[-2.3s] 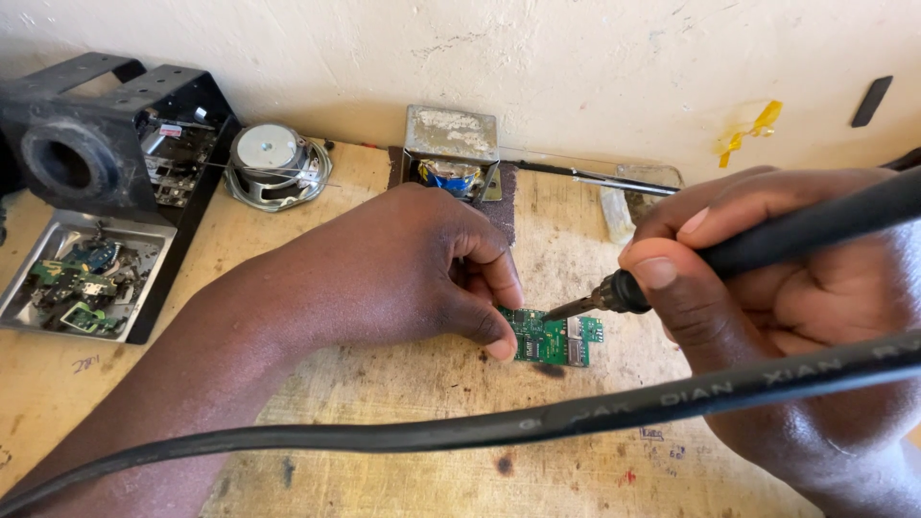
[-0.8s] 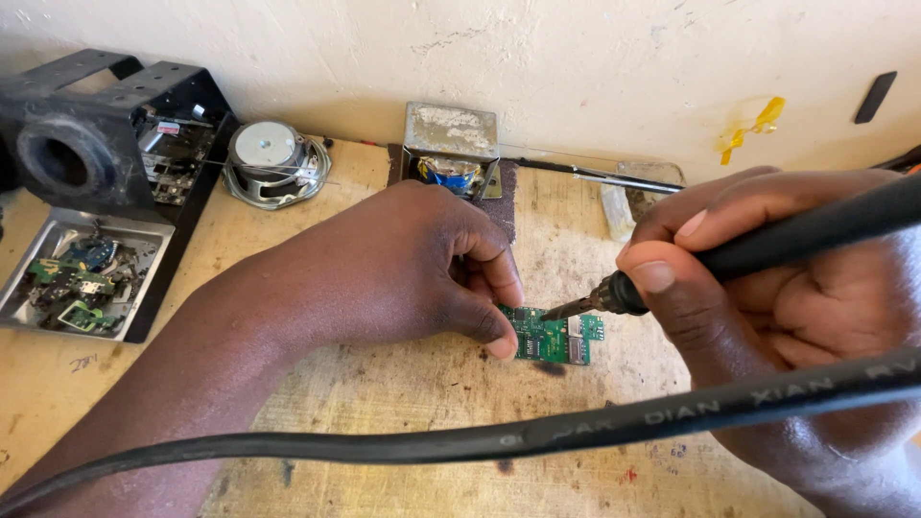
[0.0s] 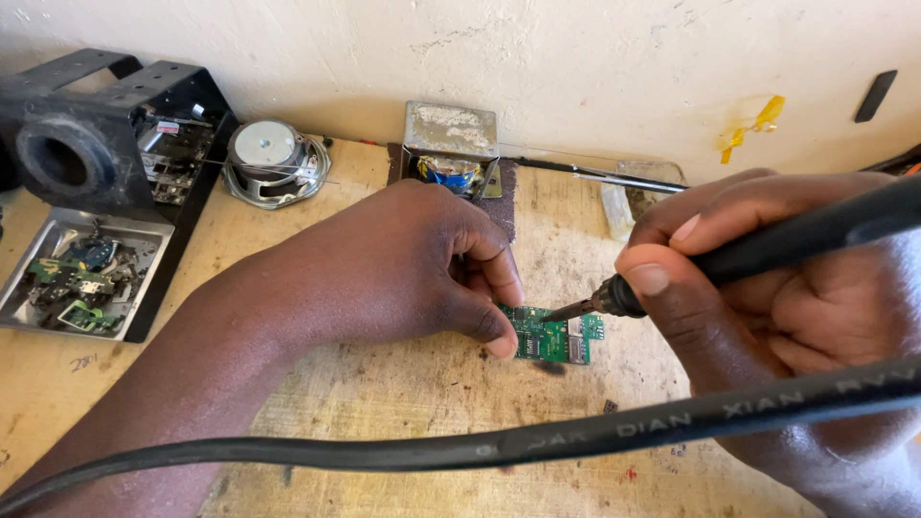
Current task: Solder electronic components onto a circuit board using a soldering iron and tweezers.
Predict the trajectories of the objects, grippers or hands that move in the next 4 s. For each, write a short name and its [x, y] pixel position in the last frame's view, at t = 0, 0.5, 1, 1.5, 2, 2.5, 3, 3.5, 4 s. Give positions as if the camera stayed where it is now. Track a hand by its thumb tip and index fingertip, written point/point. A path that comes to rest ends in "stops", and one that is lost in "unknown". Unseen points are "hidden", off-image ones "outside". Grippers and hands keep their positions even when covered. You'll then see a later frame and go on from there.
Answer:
black soldering iron: [737, 259] [741, 259] [787, 244] [652, 155] [767, 129] [790, 212] [762, 252] [751, 261] [740, 257]
left hand: [513, 359]/[507, 337] [516, 355]/[507, 334] [520, 356]/[507, 328] [423, 239]/[463, 219] [440, 239]/[475, 234] [509, 352]/[507, 325] [514, 351]/[507, 334] stops
right hand: [644, 262]/[700, 233] [657, 258]/[712, 239] [708, 217]/[762, 217] [590, 159]/[626, 149] [673, 129]/[707, 124] [720, 206]/[758, 183] [690, 255]/[726, 212] [672, 261]/[714, 224] [661, 258]/[707, 219]

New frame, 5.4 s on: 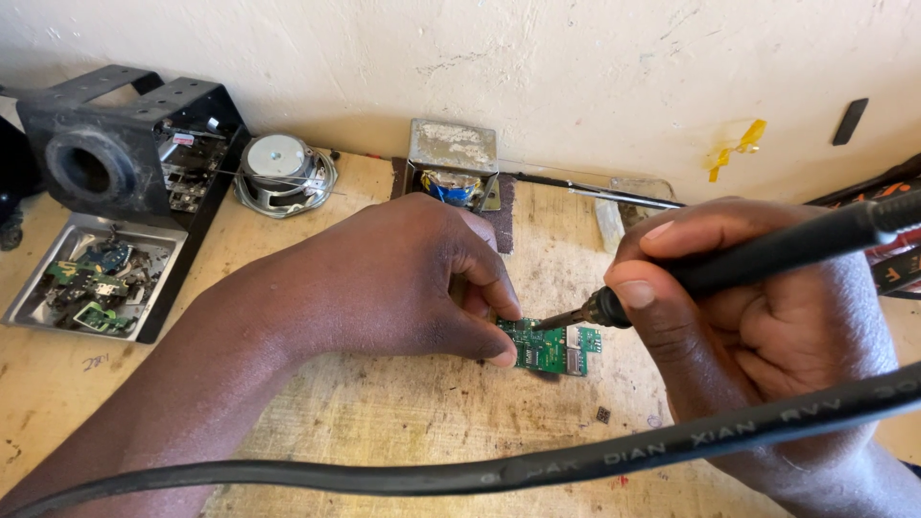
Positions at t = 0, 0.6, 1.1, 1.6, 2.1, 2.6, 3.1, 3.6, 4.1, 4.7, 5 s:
black soldering iron: [714, 272] [735, 275] [715, 273] [711, 272] [705, 273] [710, 273] [720, 274] [714, 273] [716, 273] [776, 240] [649, 170]
left hand: [510, 358]/[508, 342] [510, 360]/[505, 343] [508, 357]/[508, 343] [511, 360]/[507, 346] [510, 355]/[505, 342] [509, 358]/[506, 345] [508, 359]/[508, 344] [510, 359]/[507, 343] [509, 359]/[506, 341] [515, 294]/[505, 293] [430, 247]/[463, 234]
right hand: [631, 277]/[676, 238] [655, 274]/[698, 241] [635, 276]/[684, 237] [634, 277]/[682, 238] [630, 278]/[674, 241] [633, 278]/[672, 243] [643, 277]/[691, 239] [635, 280]/[676, 244] [637, 278]/[684, 240] [689, 225]/[751, 206] [581, 173]/[606, 168]

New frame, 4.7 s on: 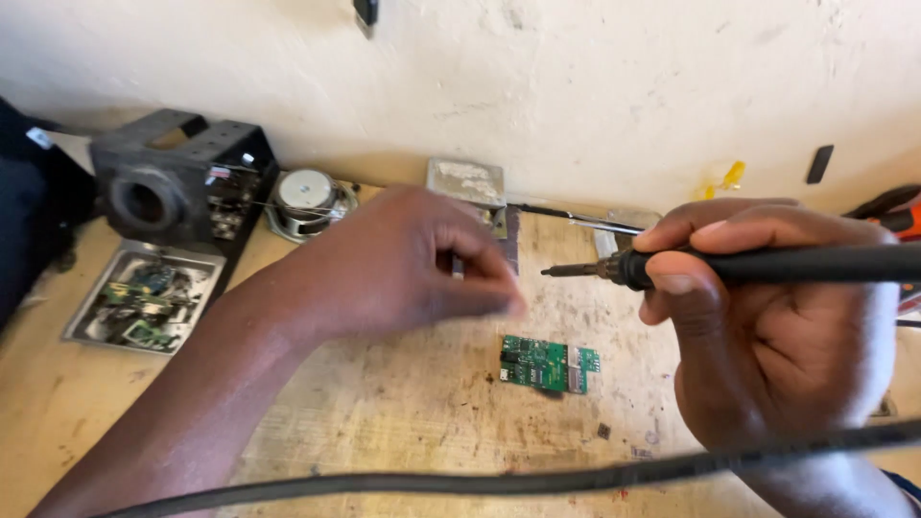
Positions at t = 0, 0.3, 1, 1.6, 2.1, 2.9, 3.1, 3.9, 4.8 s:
black soldering iron: [741, 268] [636, 205] [620, 184] [775, 276] [724, 314] [707, 314] [707, 315] [705, 314] [721, 316]
left hand: [519, 313]/[510, 312] [441, 270]/[470, 258] [417, 251]/[414, 294] [511, 388]/[518, 327] [515, 376]/[512, 351] stops
right hand: [669, 254]/[721, 239] [577, 208]/[599, 202] [597, 182]/[604, 199] [713, 255]/[743, 254] [659, 304]/[688, 278] [647, 299]/[669, 286] [646, 299]/[668, 287] [645, 302]/[674, 285] [652, 303]/[686, 286]

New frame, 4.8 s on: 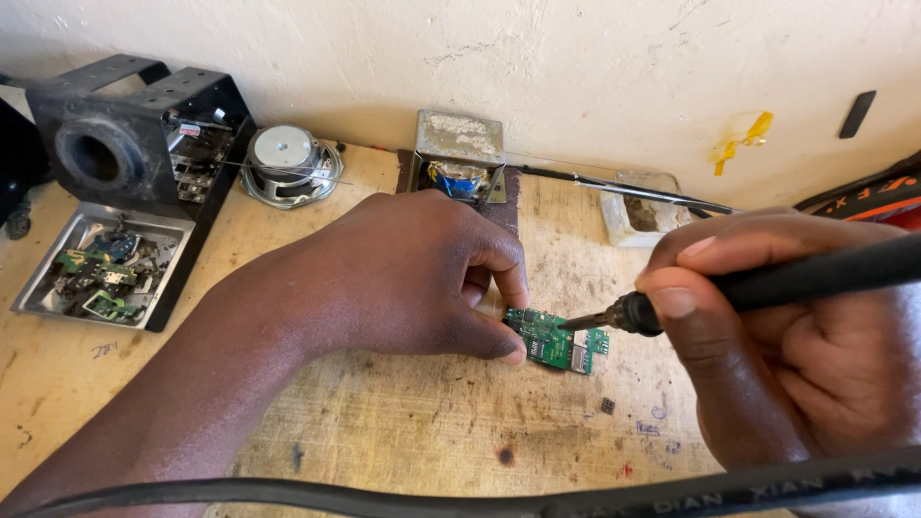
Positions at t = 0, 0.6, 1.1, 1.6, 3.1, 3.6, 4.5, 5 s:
black soldering iron: [751, 289] [745, 291] [736, 290] [730, 290] [756, 294] [741, 292] [756, 291] [744, 291]

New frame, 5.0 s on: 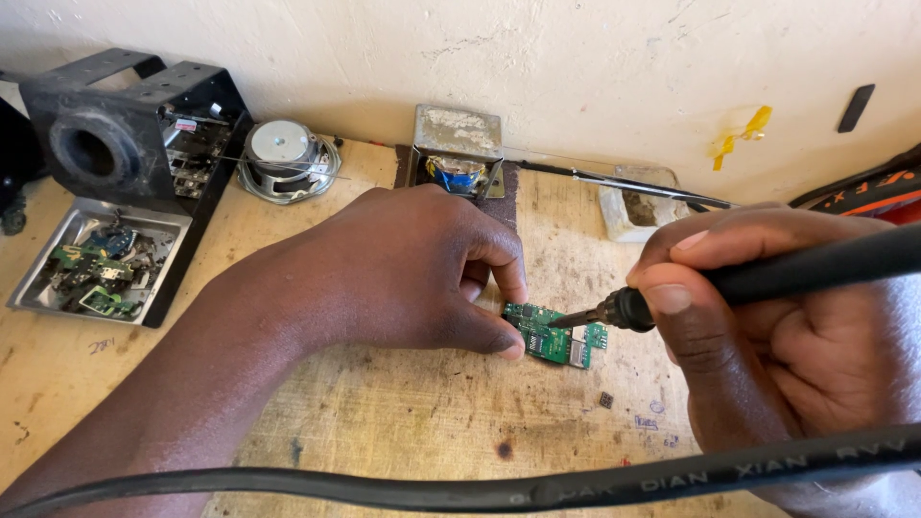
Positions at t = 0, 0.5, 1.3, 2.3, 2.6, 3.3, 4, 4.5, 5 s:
black soldering iron: [743, 283] [768, 275] [696, 143] [758, 258] [742, 264] [743, 267] [740, 265] [739, 266] [759, 274]
left hand: [515, 356]/[505, 323] [523, 351]/[508, 315] [407, 227]/[450, 225] [520, 352]/[519, 320] stops
right hand: [665, 273]/[709, 251] [699, 252]/[733, 238] [616, 145]/[634, 145] [691, 253]/[729, 229] [677, 257]/[712, 234] [673, 264]/[707, 235] [669, 259]/[703, 234] [669, 269]/[700, 236] [685, 268]/[734, 240]

